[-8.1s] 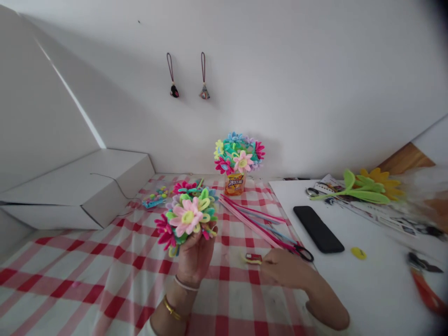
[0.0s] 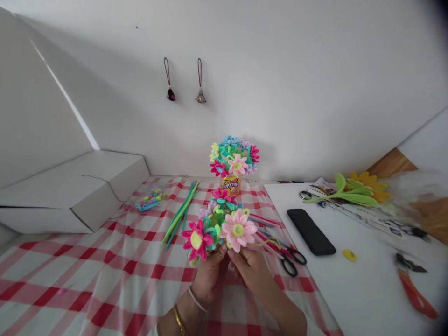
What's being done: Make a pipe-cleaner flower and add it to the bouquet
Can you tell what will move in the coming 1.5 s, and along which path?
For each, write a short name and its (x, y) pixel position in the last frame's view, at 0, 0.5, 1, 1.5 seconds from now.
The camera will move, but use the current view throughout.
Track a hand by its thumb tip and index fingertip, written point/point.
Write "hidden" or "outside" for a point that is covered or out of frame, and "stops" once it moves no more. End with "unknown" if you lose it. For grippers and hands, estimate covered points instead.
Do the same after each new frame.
multicolored pipe-cleaner flower bouquet: (220, 229) (200, 219) (204, 220) (217, 223)
pale yellow pipe cleaner: hidden (243, 244) (235, 241) (233, 251)
left hand: (230, 244)/(231, 241) (212, 230)/(211, 231) (215, 233)/(215, 231) (226, 239)/(226, 241)
right hand: (231, 250)/(231, 266) (253, 240)/(248, 239) (240, 231)/(239, 238) (239, 244)/(237, 245)

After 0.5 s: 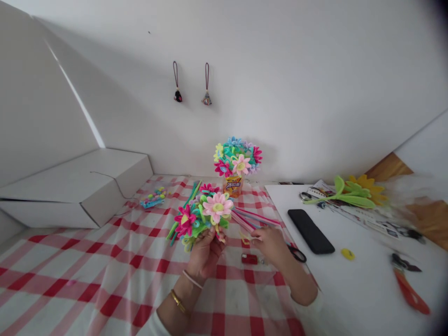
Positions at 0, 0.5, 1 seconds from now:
multicolored pipe-cleaner flower bouquet: (205, 216) (209, 217) (221, 220)
pale yellow pipe cleaner: (246, 242) (239, 237) (237, 246)
left hand: (217, 226)/(216, 227) (220, 229)/(220, 228) (230, 235)/(230, 237)
right hand: (255, 238)/(250, 237) (244, 228)/(242, 235) (243, 240)/(240, 241)

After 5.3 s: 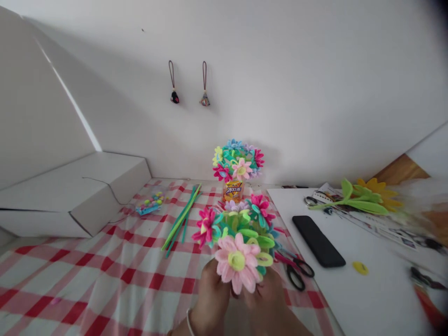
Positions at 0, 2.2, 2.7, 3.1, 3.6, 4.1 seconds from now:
multicolored pipe-cleaner flower bouquet: (237, 239) (222, 224) (242, 245) (233, 233) (234, 230) (251, 243)
pale yellow pipe cleaner: hidden (172, 269) (183, 285) (223, 279) (234, 288) hidden
left hand: (236, 264)/(237, 277) (209, 243)/(212, 260) (221, 269)/(216, 284) (217, 260)/(210, 272) (223, 248)/(224, 266) (235, 267)/(239, 268)
right hand: (242, 272)/(236, 280) (227, 268)/(223, 261) unknown

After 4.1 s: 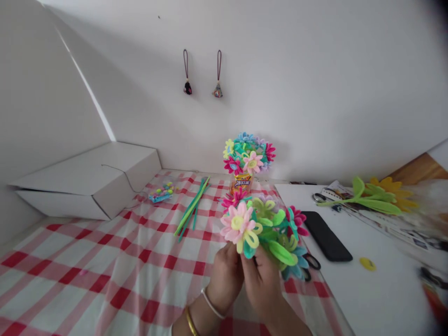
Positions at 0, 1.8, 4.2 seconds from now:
multicolored pipe-cleaner flower bouquet: (262, 231) (239, 212) (239, 214)
left hand: (246, 253)/(249, 254) (230, 241)/(230, 245) (234, 237)/(236, 245)
right hand: (246, 250)/(238, 243) (236, 237)/(235, 244) (245, 234)/(242, 246)

